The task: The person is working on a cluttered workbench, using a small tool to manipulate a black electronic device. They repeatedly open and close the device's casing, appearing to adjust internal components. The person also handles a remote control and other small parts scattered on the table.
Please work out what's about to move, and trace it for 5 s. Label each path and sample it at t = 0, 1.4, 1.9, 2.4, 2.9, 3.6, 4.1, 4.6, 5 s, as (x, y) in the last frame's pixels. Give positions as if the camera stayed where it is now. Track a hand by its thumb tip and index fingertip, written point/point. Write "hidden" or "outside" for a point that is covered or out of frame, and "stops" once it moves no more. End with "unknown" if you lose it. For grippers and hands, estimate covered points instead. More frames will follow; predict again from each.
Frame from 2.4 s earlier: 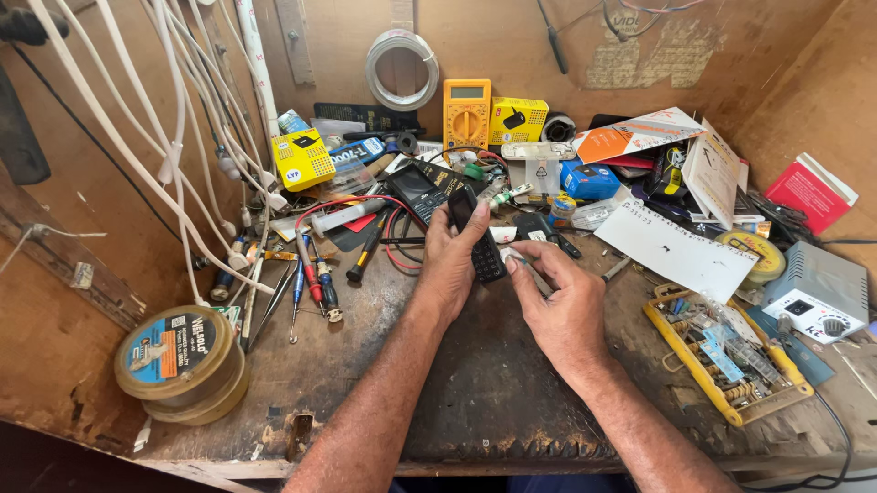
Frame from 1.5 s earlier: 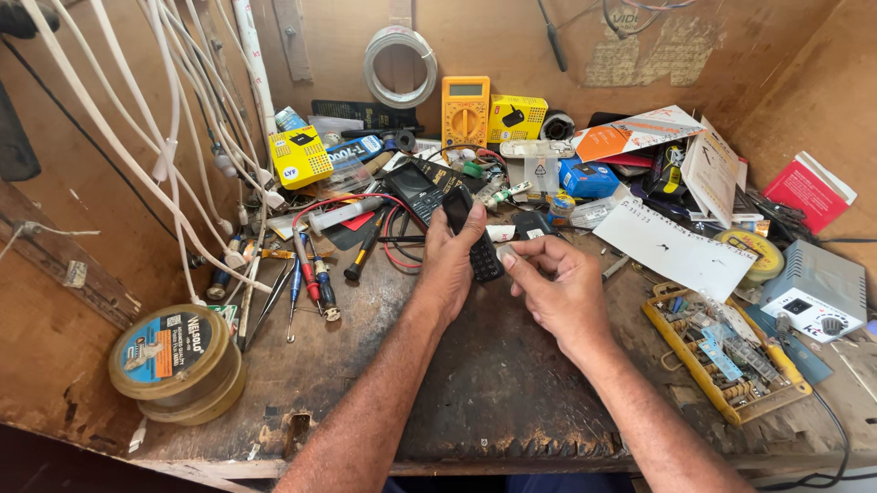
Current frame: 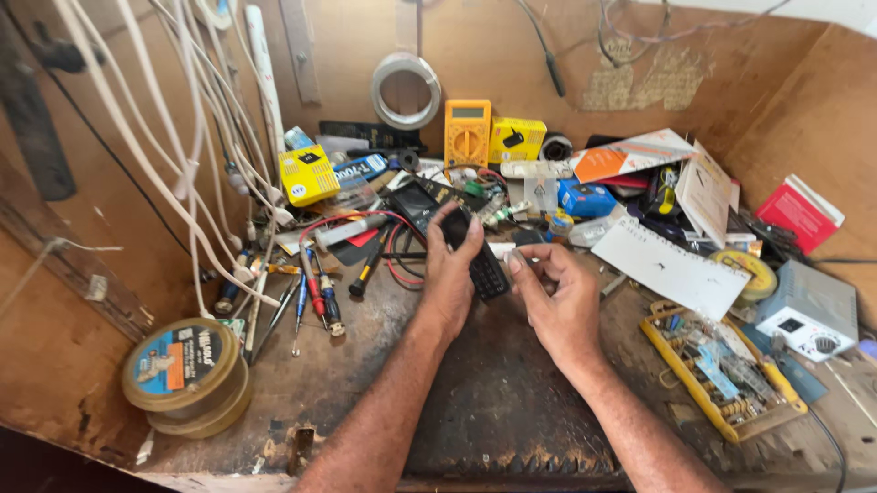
black keypad phone with rounded corners: (474, 253) (480, 261) (484, 263) (460, 253) (459, 252) (458, 253) (502, 256) (480, 256) (483, 264)
small flat metal pry tool: (530, 270) (516, 267) (523, 270) (527, 282) (519, 284) (522, 278) (567, 256) (551, 258) (545, 263)
left hand: (474, 223)/(458, 204) (474, 230)/(472, 217) (493, 232)/(477, 220) (450, 218)/(444, 212) (453, 220)/(440, 213) (453, 223)/(431, 217) (515, 293)/(505, 216) (503, 272)/(487, 212) (507, 290)/(499, 233)
right hand: (514, 262)/(516, 257) (508, 264)/(506, 260) (514, 268)/(517, 250) (513, 277)/(514, 256) (505, 282)/(505, 263) (494, 283)/(507, 267) (536, 260)/(541, 265) (544, 246)/(539, 238) (534, 255)/(534, 240)

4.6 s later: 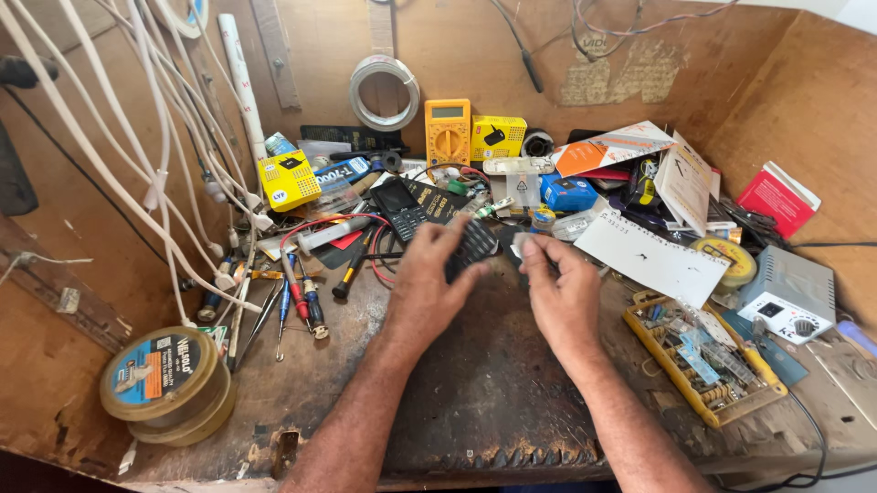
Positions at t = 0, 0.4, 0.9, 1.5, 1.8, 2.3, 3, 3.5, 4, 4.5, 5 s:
black keypad phone with rounded corners: (460, 255) (465, 262) (465, 263) (466, 262) (465, 261) (466, 259) (446, 239) (459, 269) stops
small flat metal pry tool: (532, 253) (527, 259) (526, 267) (525, 266) (522, 267) (523, 268) (522, 258) (500, 272) (491, 266) (465, 240) (464, 241)
left hand: (484, 269)/(465, 210) (490, 287)/(480, 230) (488, 288)/(481, 231) (487, 290)/(486, 234) (485, 290)/(486, 235) (487, 283)/(479, 227) (480, 242)/(440, 189) (436, 230)/(443, 220) (421, 223)/(437, 222) (423, 224)/(439, 221) (429, 226)/(439, 221)
right hand: (524, 242)/(520, 234) (515, 251)/(515, 237) (511, 256)/(514, 242) (511, 257)/(514, 242) (509, 259)/(508, 245) (510, 259)/(511, 247) (513, 254)/(516, 243) (489, 270)/(491, 257) (481, 265)/(484, 251) (457, 238)/(462, 224) (456, 241)/(457, 227)

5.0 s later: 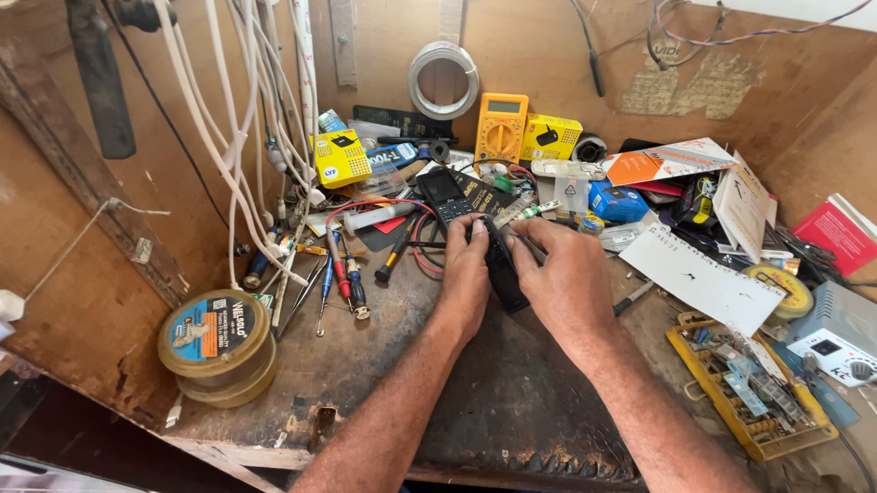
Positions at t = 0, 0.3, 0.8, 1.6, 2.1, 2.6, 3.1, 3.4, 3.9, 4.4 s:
left hand: (477, 223)/(487, 220) (480, 226)/(489, 222) (484, 226)/(494, 224) (482, 226)/(494, 225) (479, 224)/(493, 228) (482, 224)/(496, 229) (487, 225)/(500, 230) (481, 227)/(501, 232) (479, 225)/(506, 230) (495, 225)/(506, 230)

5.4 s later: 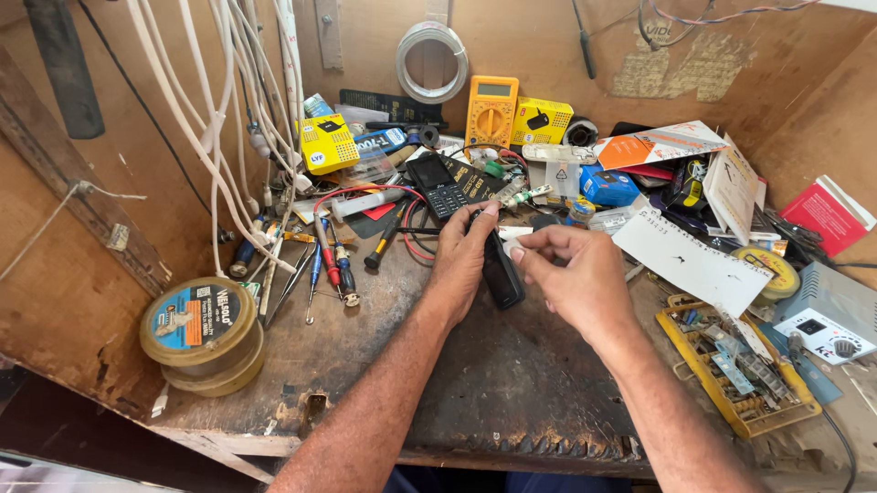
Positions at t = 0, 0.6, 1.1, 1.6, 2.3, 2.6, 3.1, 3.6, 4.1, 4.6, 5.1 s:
black keypad phone with rounded corners: (497, 263) (496, 261) (495, 262) (496, 259) (489, 255) (488, 253) (485, 244) (484, 244) stops
small flat metal pry tool: (523, 256) (532, 277) (532, 276) (539, 285) (535, 280) (532, 267) (530, 257) (531, 263) (528, 260) (532, 267) (528, 279)
left hand: (491, 208)/(498, 205) (488, 208)/(495, 204) (487, 207)/(495, 204) (489, 208)/(493, 203) (481, 207)/(484, 201) (478, 205)/(481, 201) (476, 195)/(473, 191) stops
right hand: (517, 254)/(517, 253) (520, 265)/(519, 262) (525, 275)/(528, 265) (526, 274)/(525, 272) (522, 267)/(523, 267) (524, 266)/(525, 256) (522, 254)/(525, 237) (515, 256)/(519, 237) (516, 258)/(518, 239) (521, 266)/(523, 250) (517, 266)/(514, 255)

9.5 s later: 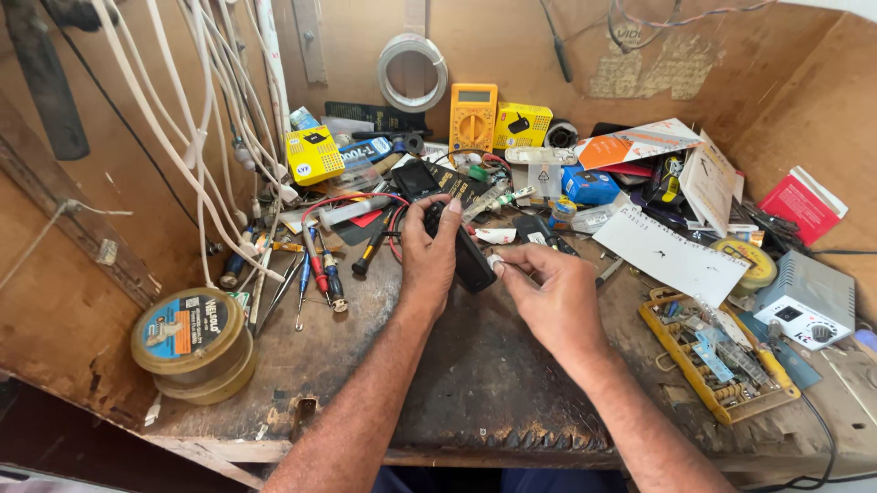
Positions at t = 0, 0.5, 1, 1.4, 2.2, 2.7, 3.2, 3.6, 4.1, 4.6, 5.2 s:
black keypad phone with rounded corners: (465, 251) (460, 250) (489, 258) (493, 263) (507, 266) (508, 263) (506, 263) (515, 251) stops
small flat metal pry tool: (510, 271) (508, 271) (516, 269) (518, 267) (525, 261) (527, 259) (517, 268) (513, 254) (500, 268) (508, 291) (508, 286)
black Jio keypad phone: (419, 188) (419, 188) (419, 188) (419, 188) (419, 184) (443, 178) (447, 226) (444, 233) (441, 237) (461, 260) (432, 251)
left hand: (455, 203)/(450, 199) (454, 202)/(448, 199) (478, 226)/(465, 204) (482, 225)/(475, 214) (434, 196)/(415, 183) (467, 177)/(451, 180) (458, 252)/(439, 208) (457, 260)/(433, 212) (470, 265)/(420, 214) (474, 286)/(442, 228) (448, 275)/(406, 220)
right hand: (496, 265)/(494, 251) (498, 270)/(497, 263) (483, 284)/(512, 247) (481, 289)/(518, 248) (487, 277)/(528, 252) (484, 278)/(529, 245) (488, 277)/(521, 245) (492, 264)/(519, 234) (484, 279)/(509, 250) (488, 287)/(519, 253) (503, 292)/(512, 282)

